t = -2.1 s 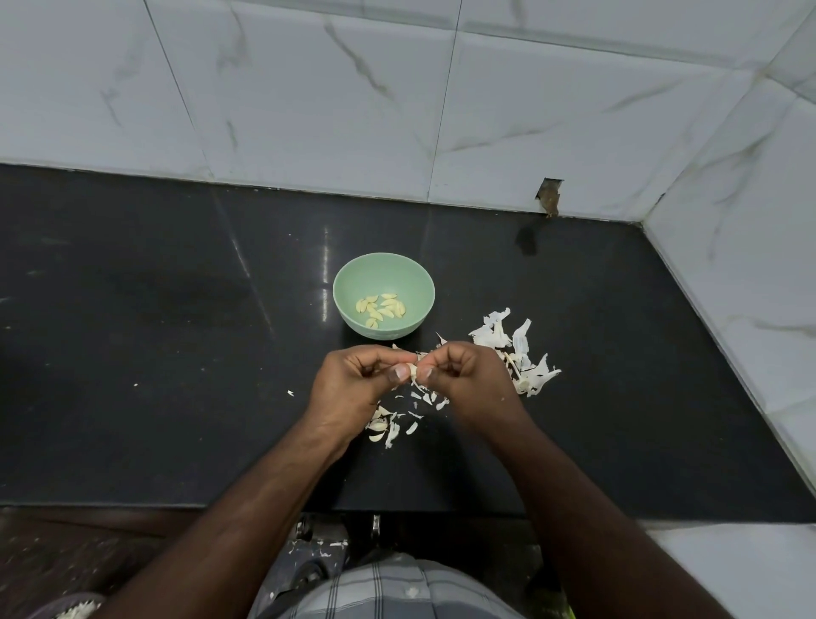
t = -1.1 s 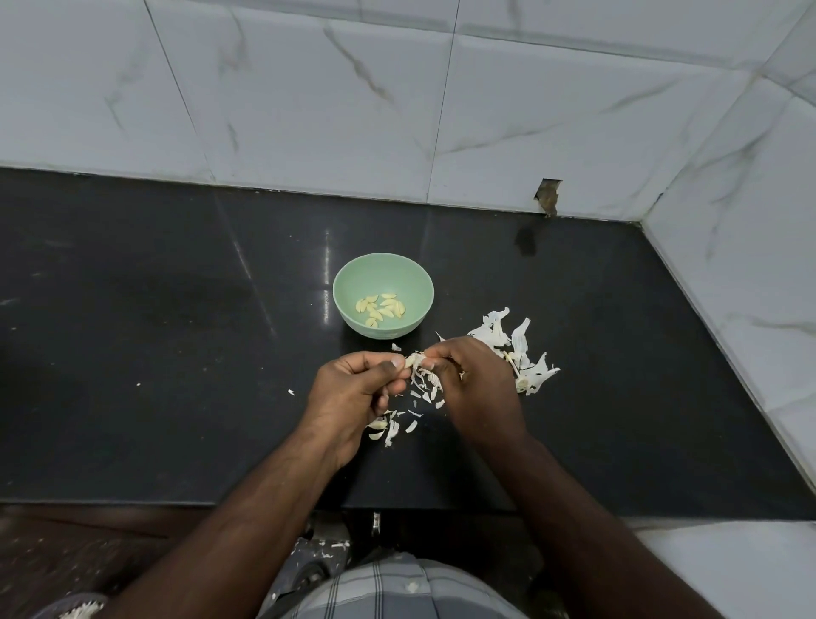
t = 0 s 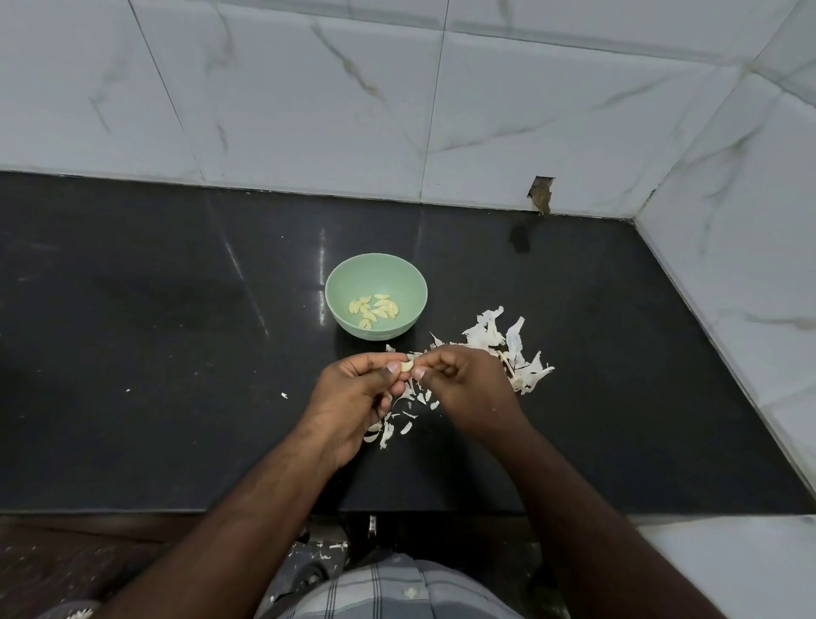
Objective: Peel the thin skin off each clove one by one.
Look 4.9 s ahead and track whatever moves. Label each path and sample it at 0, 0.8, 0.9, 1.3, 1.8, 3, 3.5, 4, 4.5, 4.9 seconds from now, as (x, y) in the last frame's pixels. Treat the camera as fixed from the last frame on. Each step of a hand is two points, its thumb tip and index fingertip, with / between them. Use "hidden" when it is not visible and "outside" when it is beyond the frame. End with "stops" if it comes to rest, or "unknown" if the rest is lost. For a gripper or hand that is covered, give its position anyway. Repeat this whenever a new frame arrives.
small garlic clove: (407, 366) (415, 364) (417, 365) (421, 362) (420, 366) (416, 375) (419, 373) (417, 378) (415, 376) (417, 383)
right hand: (417, 370)/(410, 368) (425, 363)/(421, 354) (433, 358)/(434, 343) (421, 377)/(417, 349) (418, 382)/(418, 365) (423, 380)/(421, 376) (420, 387)/(409, 355) (414, 389)/(414, 376) (431, 372)/(425, 360) (436, 372)/(427, 359)

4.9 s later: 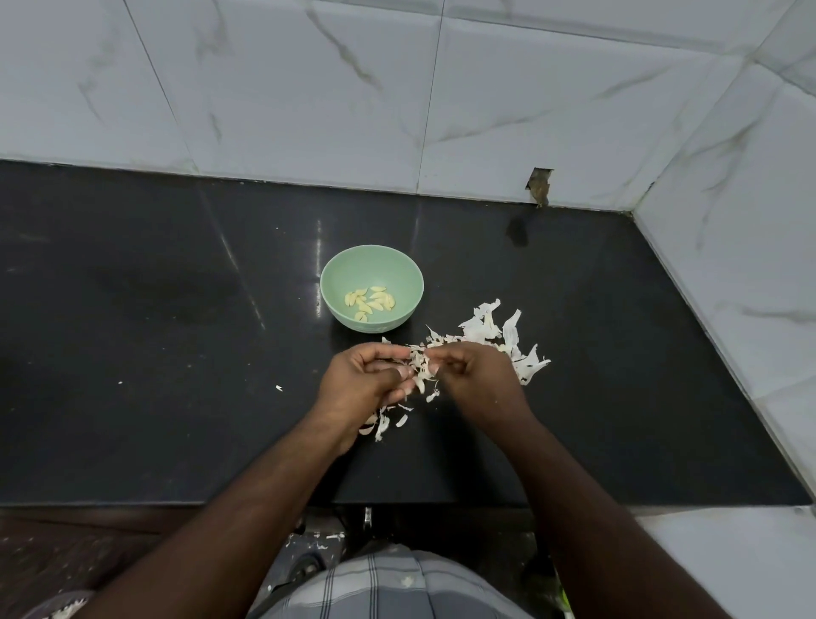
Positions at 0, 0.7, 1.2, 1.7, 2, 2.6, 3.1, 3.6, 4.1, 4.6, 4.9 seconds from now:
small garlic clove: (412, 376) (415, 386) (429, 342) (426, 347) (394, 350) hidden hidden hidden hidden hidden hidden
small garlic clove: hidden hidden hidden hidden hidden hidden hidden (352, 386) (374, 361) (395, 360) (399, 364)
left hand: (406, 372)/(408, 361) (393, 371)/(403, 366) (385, 373)/(410, 352) (394, 361)/(401, 345) (390, 348)/(395, 355) (348, 348)/(360, 335) (337, 397)/(334, 391) (332, 401)/(341, 397) (355, 372)/(353, 367) (391, 365)/(391, 355) (396, 366)/(401, 355)
right hand: (432, 365)/(423, 351) (417, 382)/(432, 389) (422, 347)/(422, 343) (419, 355)/(420, 342) (393, 351)/(393, 338) (388, 297)/(385, 293) (351, 379)/(349, 365) (359, 389)/(347, 375) (375, 363)/(372, 356) (403, 362)/(400, 364) (409, 375)/(401, 375)

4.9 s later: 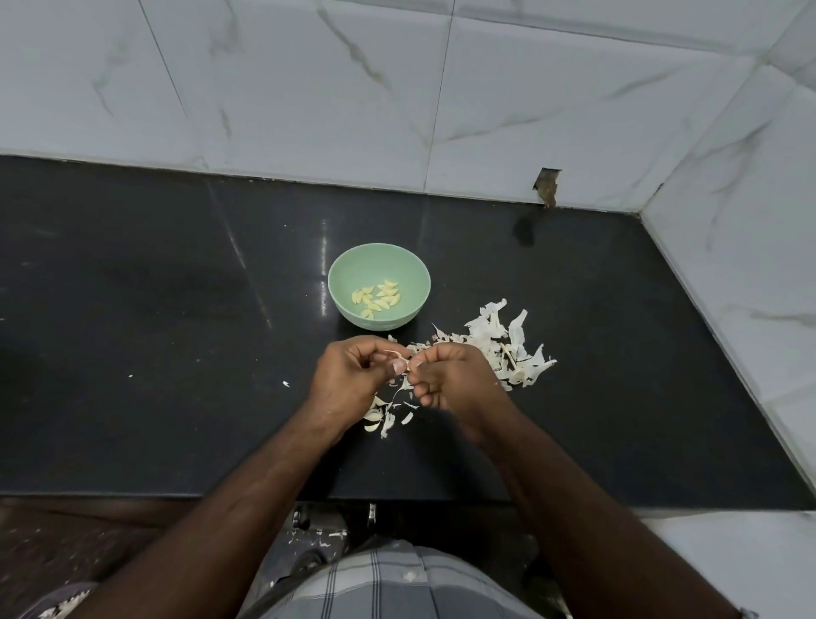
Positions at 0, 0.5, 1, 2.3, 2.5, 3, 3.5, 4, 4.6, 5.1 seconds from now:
small garlic clove: (405, 361) (406, 368) (412, 368) (420, 357) (418, 357) (420, 356) (420, 349) (420, 345) (405, 335) (410, 345)
left hand: (402, 364)/(408, 353) (402, 370)/(409, 358) (411, 367)/(413, 365) (418, 357)/(418, 357) (415, 357)/(417, 356) (423, 365)/(420, 348) (422, 357)/(420, 350) (415, 352)/(419, 354) (403, 342)/(409, 341) (404, 348)/(413, 349)
right hand: (415, 373)/(407, 372) (427, 351)/(424, 355) (413, 375)/(409, 356) (417, 364)/(412, 351) (412, 361)/(412, 361) (424, 351)/(419, 349) (426, 348)/(427, 338) (429, 350)/(429, 330) (451, 344)/(436, 340) (416, 343)/(413, 325)

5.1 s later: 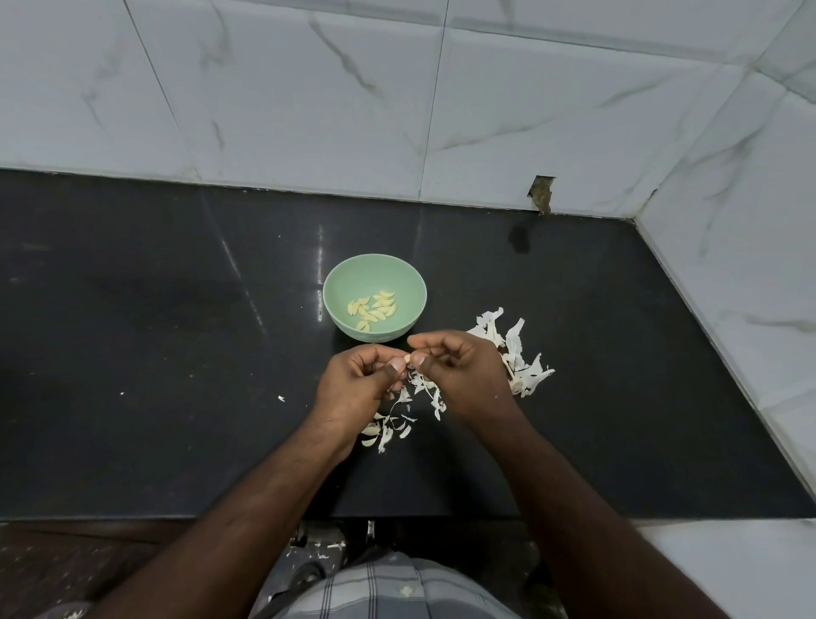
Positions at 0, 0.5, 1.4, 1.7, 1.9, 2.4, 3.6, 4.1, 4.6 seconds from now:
left hand: (400, 362)/(410, 362) (398, 363)/(409, 361) (399, 368)/(407, 365) (402, 372)/(413, 366) (399, 369)/(409, 345) (397, 366)/(403, 354) (406, 376)/(405, 359) (406, 384)/(408, 368) (411, 374)/(403, 370)
right hand: (413, 357)/(409, 339) (410, 361)/(410, 344) (417, 367)/(410, 345) (424, 367)/(413, 348) (427, 367)/(415, 352) (418, 365)/(420, 343) (419, 372)/(416, 372) (419, 374)/(424, 361) (417, 365)/(418, 358)

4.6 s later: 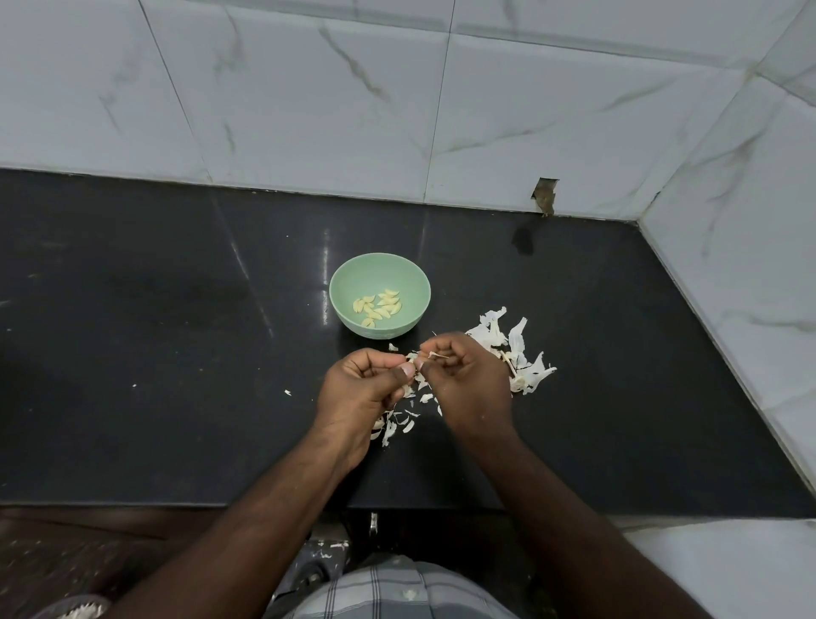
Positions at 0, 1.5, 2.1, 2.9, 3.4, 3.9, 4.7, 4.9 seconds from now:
plump garlic clove: hidden (347, 398) (349, 390) (406, 350) (413, 356) (414, 362) stops
left hand: (414, 368)/(407, 365) (344, 371)/(347, 361) (349, 393)/(352, 391) (404, 357)/(405, 351) (408, 360)/(407, 339) (409, 365)/(412, 337) (400, 363)/(397, 347) (407, 372)/(406, 356)
right hand: (421, 360)/(421, 352) (412, 301)/(408, 302) (373, 377)/(365, 368) (402, 361)/(407, 346) (424, 363)/(415, 358) (422, 368)/(415, 369) stops

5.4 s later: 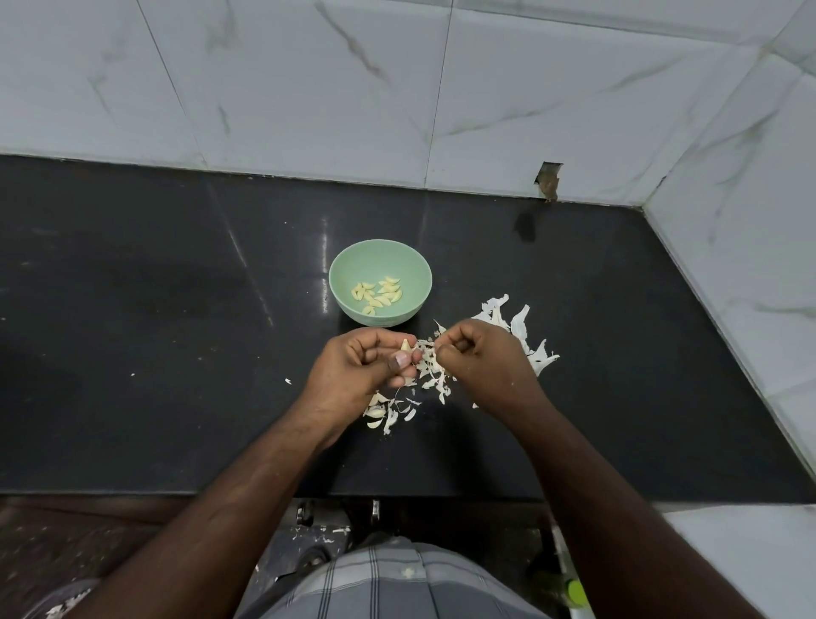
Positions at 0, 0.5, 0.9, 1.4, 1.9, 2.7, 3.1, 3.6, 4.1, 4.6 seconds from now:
plump garlic clove: (405, 348) (416, 354) (415, 350) (417, 343) (422, 342) (417, 340) (412, 350) (413, 347) (410, 355) (398, 348)
right hand: (444, 350)/(439, 354) (424, 348)/(419, 351) (428, 349)/(421, 349) (426, 342)/(426, 346) (431, 345)/(426, 344) (421, 346)/(424, 329) (440, 341)/(432, 331) (419, 348)/(421, 336) (425, 353)/(421, 332) (461, 336)/(456, 332)

